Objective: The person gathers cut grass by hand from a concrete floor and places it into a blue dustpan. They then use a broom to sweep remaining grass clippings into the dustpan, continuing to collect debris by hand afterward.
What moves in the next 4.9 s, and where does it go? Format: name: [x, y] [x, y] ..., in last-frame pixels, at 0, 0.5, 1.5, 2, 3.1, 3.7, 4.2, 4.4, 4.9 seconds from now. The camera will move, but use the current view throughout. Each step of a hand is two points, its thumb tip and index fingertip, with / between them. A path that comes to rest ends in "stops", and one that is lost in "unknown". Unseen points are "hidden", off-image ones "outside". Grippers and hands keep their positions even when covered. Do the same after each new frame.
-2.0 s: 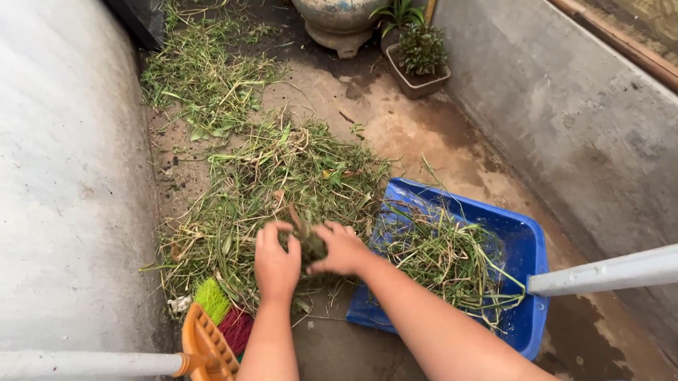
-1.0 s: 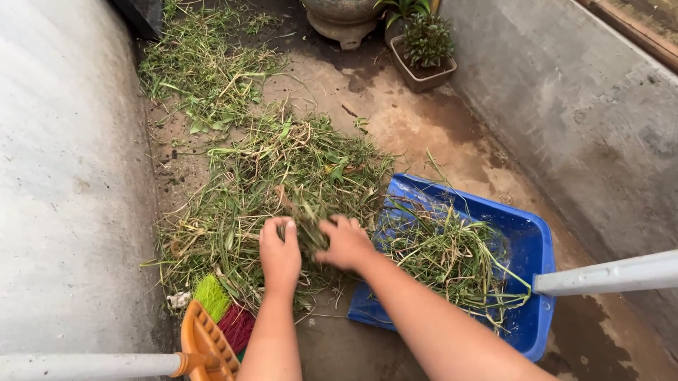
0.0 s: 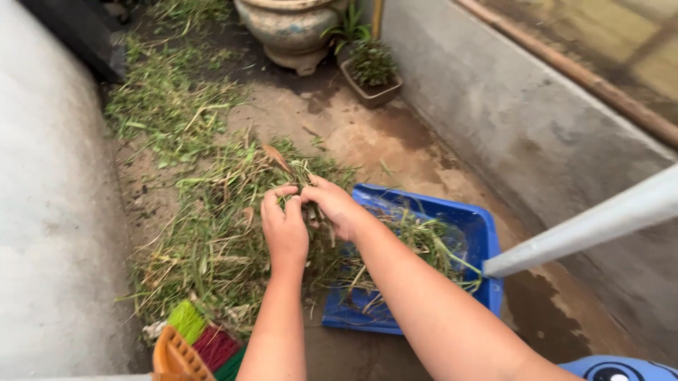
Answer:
handful of cut grass: [305, 196] [409, 216] [414, 261] hidden hidden hidden hidden hidden hidden
handful of cut grass: hidden hidden hidden hidden [278, 241] [280, 235] [285, 233] [290, 221] [289, 254]
left hand: [294, 201]/[294, 194] [426, 214]/[391, 199] [398, 267]/[393, 252] [294, 266]/[270, 254] [274, 277]/[243, 248] [265, 234]/[265, 224] [264, 222]/[260, 217] [276, 254]/[259, 246] [290, 271]/[282, 239]
right hand: [302, 202]/[296, 187] [395, 216]/[400, 216] [409, 246]/[408, 235] [339, 226]/[335, 213] [292, 199]/[284, 195] [289, 229]/[285, 227] [280, 219]/[274, 212] [301, 193]/[297, 183] [296, 255]/[289, 249]

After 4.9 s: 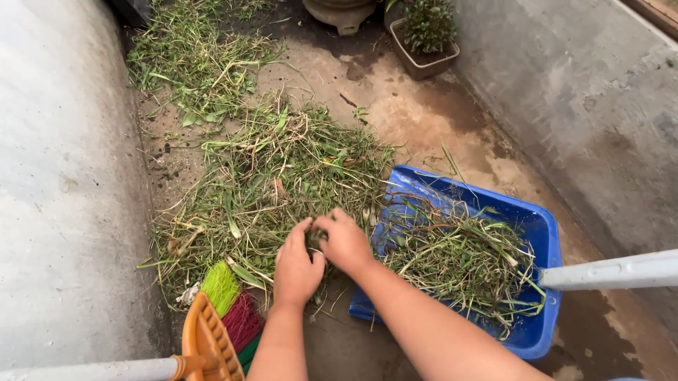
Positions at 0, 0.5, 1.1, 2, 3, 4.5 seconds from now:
handful of cut grass: [316, 238] [309, 210] [310, 227] [305, 219] [359, 182] [441, 241]
left hand: [316, 258]/[310, 223] [295, 256]/[284, 243] [292, 259]/[293, 237] [283, 246]/[282, 232] [269, 272]/[273, 252] [434, 245]/[412, 225]
right hand: [323, 241]/[316, 232] [304, 190]/[291, 177] [321, 225]/[315, 217] [301, 224]/[297, 203] [339, 157]/[347, 165] [453, 237]/[452, 231]

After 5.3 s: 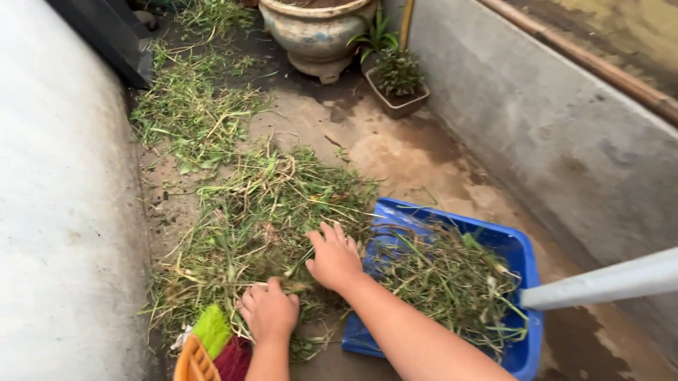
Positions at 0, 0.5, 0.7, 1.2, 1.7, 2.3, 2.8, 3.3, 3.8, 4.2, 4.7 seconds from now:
handful of leafy cut grass: hidden [300, 261] [303, 234] [312, 267] [269, 250] [308, 255] [326, 237] [429, 247] [433, 283] [441, 276] [438, 280]
left hand: [292, 297]/[278, 283] [294, 261]/[289, 250] [303, 284]/[295, 264] [288, 262]/[301, 261] [296, 263]/[304, 261] [288, 242]/[286, 225] [339, 262]/[305, 223] [399, 233]/[402, 222] [422, 312]/[404, 312] [408, 264]/[406, 244] [407, 271]/[415, 270]
right hand: [309, 262]/[308, 234] [303, 266]/[306, 265] [286, 209]/[298, 225] [325, 255]/[316, 247] [275, 220]/[259, 229] [318, 260]/[314, 257] [321, 218]/[318, 212] [414, 229]/[411, 227] [448, 263]/[452, 266] [452, 241]/[458, 236] [469, 253]/[464, 245]

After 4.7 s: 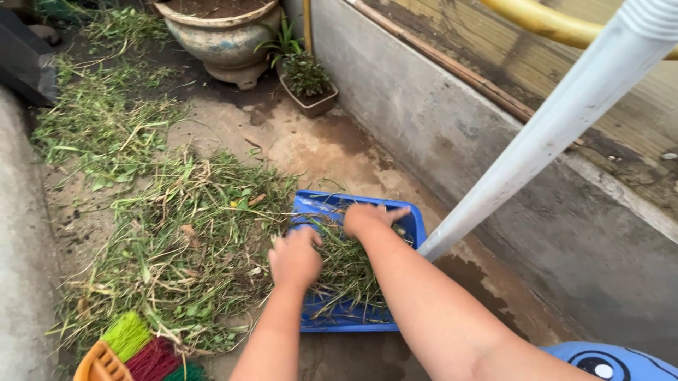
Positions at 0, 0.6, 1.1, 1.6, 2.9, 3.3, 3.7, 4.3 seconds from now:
bunch of long pale grass stalks: hidden hidden [203, 254] [213, 243] [207, 237] [209, 277] [216, 273] [211, 241]
left hand: [310, 250]/[319, 248] [206, 308]/[213, 295] [197, 256]/[174, 233] [201, 292]/[196, 271] [182, 307]/[180, 295] [189, 276]/[185, 272] [208, 281]/[204, 271] [202, 273]/[199, 273]
right hand: [355, 225]/[357, 220] [230, 264]/[232, 239] [205, 252]/[211, 247] [223, 228]/[213, 216] [233, 183]/[226, 175] [178, 261]/[185, 238] [220, 246]/[220, 253] [183, 227]/[196, 220]

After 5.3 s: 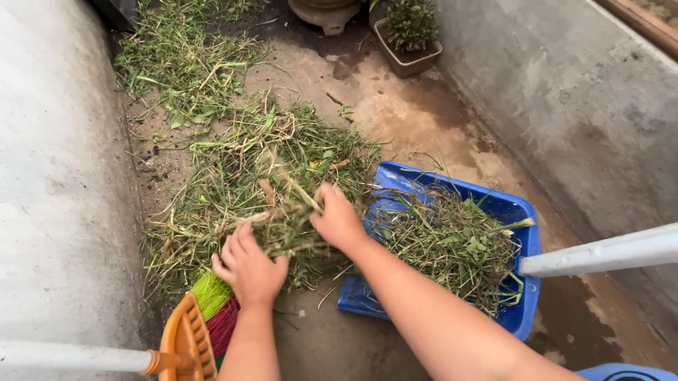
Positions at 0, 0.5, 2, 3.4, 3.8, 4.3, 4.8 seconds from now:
bunch of long pale grass stalks: [291, 217] [304, 200] [315, 201] [427, 120] [418, 176] [462, 236] [484, 244]
left hand: [277, 260]/[249, 226] [273, 245]/[263, 223] [266, 212]/[260, 188] [222, 276]/[189, 266] [255, 256]/[226, 218] [470, 286]/[438, 236] [408, 261]/[428, 251]
right hand: [313, 216]/[316, 206] [312, 202]/[311, 195] [301, 199]/[325, 195] [446, 99]/[443, 88] [421, 142]/[414, 136] [422, 237]/[433, 228] [474, 195]/[473, 192]

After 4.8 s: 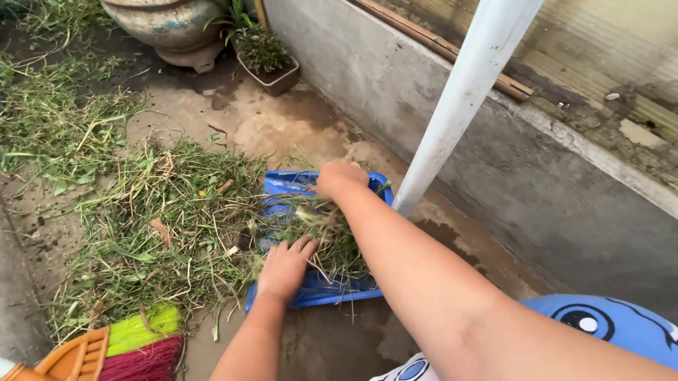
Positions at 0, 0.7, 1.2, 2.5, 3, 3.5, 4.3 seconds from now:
broom with multicolored bristles: [95, 360] [95, 360] hidden outside [142, 324] [160, 287] [149, 268]
blue long-handled dustpan: [321, 239] [329, 243] [336, 189] [314, 174] stops
bunch of long pale grass stalks: [328, 222] [336, 223] [341, 173] [324, 167] stops
left hand: [299, 257]/[316, 243] [336, 317]/[337, 247] [336, 245]/[349, 212] [46, 344]/[5, 351] [62, 256]/outside [21, 311]/[13, 311] [141, 377]/outside
right hand: [323, 184]/[330, 181] [369, 185]/[365, 163] [366, 143]/[361, 123] [135, 276]/[139, 274] [72, 339]/[77, 255] [139, 280]/[124, 253] [127, 268]/[113, 249]

